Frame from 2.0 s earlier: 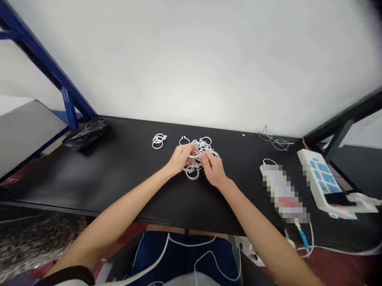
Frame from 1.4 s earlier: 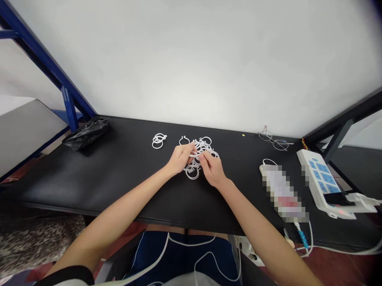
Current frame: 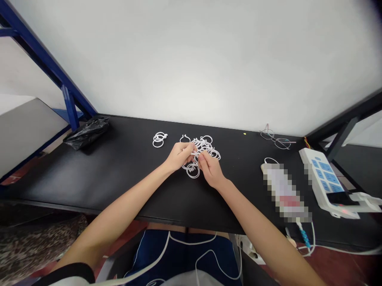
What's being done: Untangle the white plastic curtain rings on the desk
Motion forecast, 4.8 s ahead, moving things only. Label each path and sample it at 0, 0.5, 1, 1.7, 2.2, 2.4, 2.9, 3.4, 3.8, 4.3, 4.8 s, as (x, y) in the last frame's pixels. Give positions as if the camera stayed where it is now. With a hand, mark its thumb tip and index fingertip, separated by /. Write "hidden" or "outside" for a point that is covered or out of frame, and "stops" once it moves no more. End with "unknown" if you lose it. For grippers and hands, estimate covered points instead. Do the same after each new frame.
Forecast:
white plastic curtain ring: (194, 154) (193, 154) (189, 147) (187, 147) (171, 141) (172, 142) (169, 142) stops
left hand: (195, 144)/(195, 155) (194, 143)/(195, 155) (191, 138)/(191, 149) (198, 148)/(193, 148) (176, 140)/(173, 138) (175, 141)/(171, 138) (187, 146)/(188, 139) (187, 148)/(191, 149) (185, 148)/(190, 149) (182, 147)/(187, 147) (195, 148)/(194, 151)
right hand: (199, 156)/(200, 165) (199, 156)/(201, 165) (215, 147)/(207, 155) (219, 144)/(212, 154) (220, 144)/(213, 153) (218, 144)/(213, 153) (218, 144)/(213, 152) (218, 143)/(213, 152) (218, 143)/(214, 152) (218, 143)/(214, 152) (216, 143)/(212, 149)

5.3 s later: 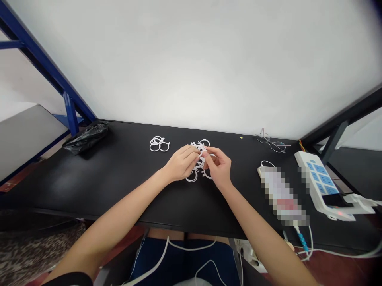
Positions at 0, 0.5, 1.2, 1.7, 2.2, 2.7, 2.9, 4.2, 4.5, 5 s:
white plastic curtain ring: (198, 153) (195, 152) (189, 154) (187, 157) (188, 157) (188, 156) (189, 157) stops
left hand: (198, 159)/(203, 160) (194, 157)/(198, 159) (191, 149)/(194, 153) (193, 153)/(192, 156) (192, 151)/(192, 160) stops
right hand: (205, 153)/(204, 150) (201, 152)/(204, 156) (197, 157)/(199, 159) (198, 160)/(201, 168) (197, 162)/(200, 170) (198, 161)/(201, 171) (198, 162)/(201, 172) (196, 166)/(197, 176) (197, 166)/(198, 175) (198, 165)/(201, 176)

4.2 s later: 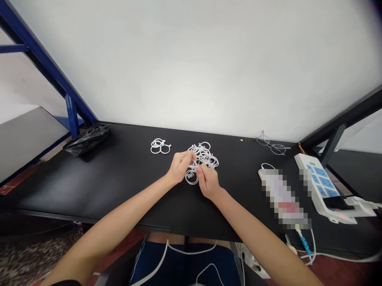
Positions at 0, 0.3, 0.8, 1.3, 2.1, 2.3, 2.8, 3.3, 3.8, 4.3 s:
white plastic curtain ring: (191, 162) (191, 162) (192, 161) (187, 155) (189, 158) (185, 155) (174, 150) (173, 154) stops
left hand: (192, 153)/(193, 165) (192, 154)/(194, 165) (192, 152)/(194, 163) (194, 150)/(194, 156) (201, 160)/(192, 158) (197, 154)/(189, 157) (184, 153)/(174, 150) (180, 153)/(171, 153) (177, 152)/(174, 155) (174, 151)/(174, 150)
right hand: (197, 169)/(199, 178) (199, 169)/(199, 178) (199, 167)/(202, 178) (207, 166)/(208, 177) (211, 166)/(207, 175) (211, 166)/(208, 175) (210, 170)/(207, 177) stops

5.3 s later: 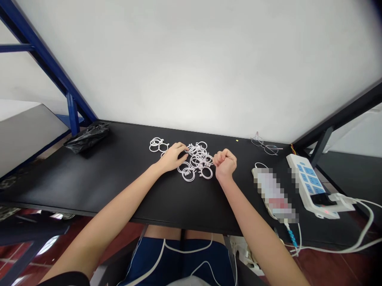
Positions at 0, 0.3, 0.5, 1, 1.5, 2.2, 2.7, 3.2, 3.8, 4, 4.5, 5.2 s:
white plastic curtain ring: (189, 149) (189, 149) (187, 149) (183, 144) (186, 150) (189, 153) (192, 157) (190, 162) (189, 164) (188, 164) (186, 166) (186, 167)
left hand: (187, 155)/(190, 152) (186, 154)/(188, 154) (185, 152)/(186, 153) (184, 141)/(180, 151) (187, 144)/(183, 151) (191, 149)/(188, 150) (191, 156)/(194, 157) (191, 151)/(196, 161) (187, 151)/(192, 160) (182, 149)/(192, 160) (180, 152)/(191, 161) (180, 152)/(190, 164)
right hand: (219, 159)/(224, 161) (227, 155)/(232, 156) (225, 154)/(229, 156) (225, 148)/(227, 150) (223, 147)/(225, 149) (213, 151)/(211, 157) (196, 158)/(197, 167) (197, 166)/(192, 170) (195, 165)/(194, 174) (195, 167)/(192, 173) (193, 168)/(190, 173) (192, 170)/(189, 176)

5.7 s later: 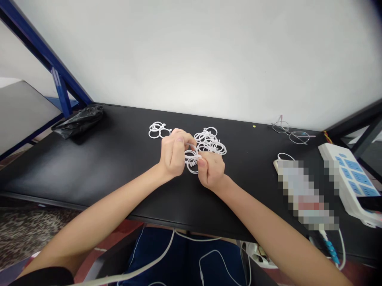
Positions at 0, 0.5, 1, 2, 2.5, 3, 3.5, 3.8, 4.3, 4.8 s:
white plastic curtain ring: (192, 156) (190, 155) (188, 150) (180, 137) (179, 137) (180, 137) hidden hidden hidden hidden
white plastic curtain ring: (188, 157) (188, 157) (188, 157) (188, 157) (188, 156) (179, 161) (181, 158) (188, 147) (191, 140) (182, 146)
white plastic curtain ring: hidden hidden hidden (190, 158) (190, 157) (177, 161) (179, 158) (187, 149) stops
left hand: (184, 135)/(196, 154) (183, 134)/(195, 152) (190, 136)/(194, 149) (183, 136)/(179, 135) (184, 132)/(184, 133) (185, 133)/(186, 135) (186, 132)/(187, 135) (188, 131)/(189, 133) (194, 138)/(195, 139) (183, 140)/(187, 144)
right hand: (200, 160)/(195, 167) (195, 165)/(196, 169) (191, 159)/(197, 166) (184, 159)/(186, 153) (185, 157)/(184, 154) (186, 156)/(183, 154) (180, 165)/(181, 161) (187, 154)/(186, 149) (191, 147)/(194, 139) (190, 148)/(186, 144)

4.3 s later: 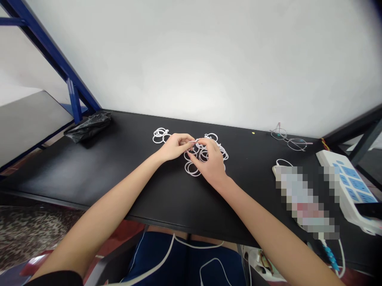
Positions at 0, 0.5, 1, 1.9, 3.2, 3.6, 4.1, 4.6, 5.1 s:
white plastic curtain ring: (192, 146) (184, 151) (187, 149) (186, 150) (185, 151) (185, 151) (183, 146) (182, 140) (180, 135)
left hand: (195, 144)/(196, 145) (185, 146)/(188, 150) (188, 143)/(192, 146) (180, 128)/(189, 150) (180, 127)/(189, 151) (182, 127)/(188, 151) (182, 124)/(187, 145) (182, 123)/(181, 133) (187, 129)/(180, 131)
right hand: (192, 152)/(195, 145) (191, 153)/(188, 150) (194, 152)/(190, 153) (191, 158)/(193, 165) (190, 158)/(193, 166) (190, 158)/(193, 167) (197, 153)/(205, 167) (190, 160)/(186, 160) (181, 166)/(187, 166)

